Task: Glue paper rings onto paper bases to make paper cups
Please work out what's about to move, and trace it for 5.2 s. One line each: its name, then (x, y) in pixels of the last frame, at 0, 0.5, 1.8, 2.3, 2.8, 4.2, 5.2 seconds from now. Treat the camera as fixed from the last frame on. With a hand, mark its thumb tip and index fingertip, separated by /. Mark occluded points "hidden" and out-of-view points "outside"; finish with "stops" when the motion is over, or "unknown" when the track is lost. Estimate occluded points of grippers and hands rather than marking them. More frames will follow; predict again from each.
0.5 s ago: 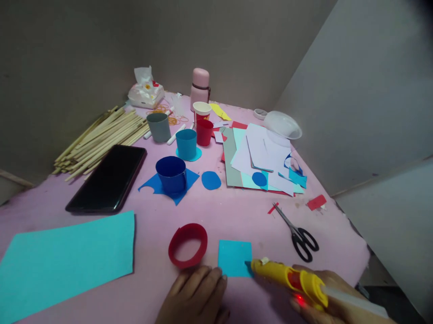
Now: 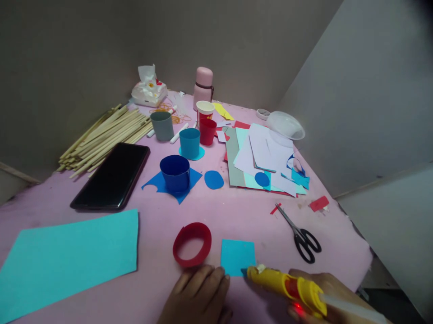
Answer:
yellow hot glue gun: hidden (276, 282) (316, 253) (328, 226) (326, 234) stops
red paper ring: (192, 245) (192, 245) (192, 245) (192, 245) (193, 241) (251, 264) (245, 264)

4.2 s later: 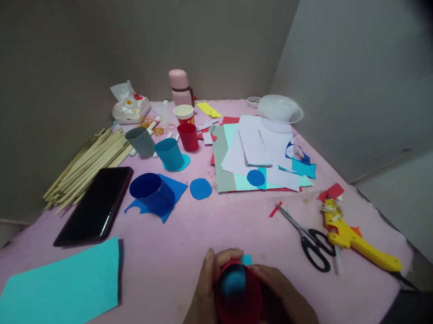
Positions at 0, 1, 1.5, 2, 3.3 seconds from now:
red paper ring: (237, 293) (235, 289) (223, 275) (234, 284) (218, 310)
left hand: (245, 304)/(215, 247) (235, 292)/(220, 244) (233, 282)/(211, 230) (243, 300)/(217, 240) outside/(126, 300)

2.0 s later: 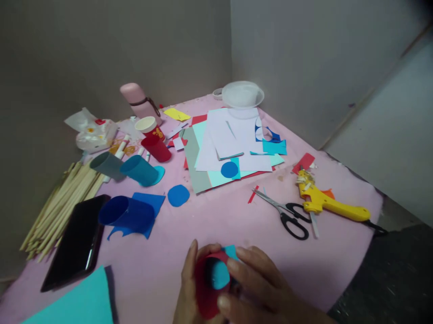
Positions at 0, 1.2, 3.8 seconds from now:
red paper ring: (214, 282) (213, 288) (223, 270)
left hand: (228, 293)/(194, 244) outside (202, 305)/(185, 277)
right hand: outside/(216, 308) outside/(190, 297) (248, 291)/(234, 239)

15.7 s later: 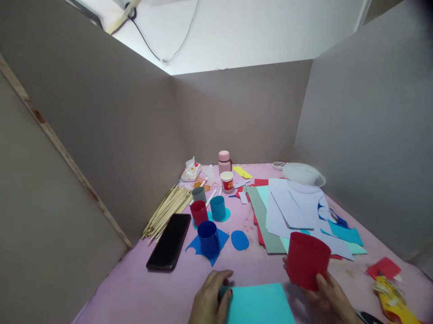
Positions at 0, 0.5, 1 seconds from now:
large turquoise paper sheet: (258, 306) (221, 310) (221, 310)

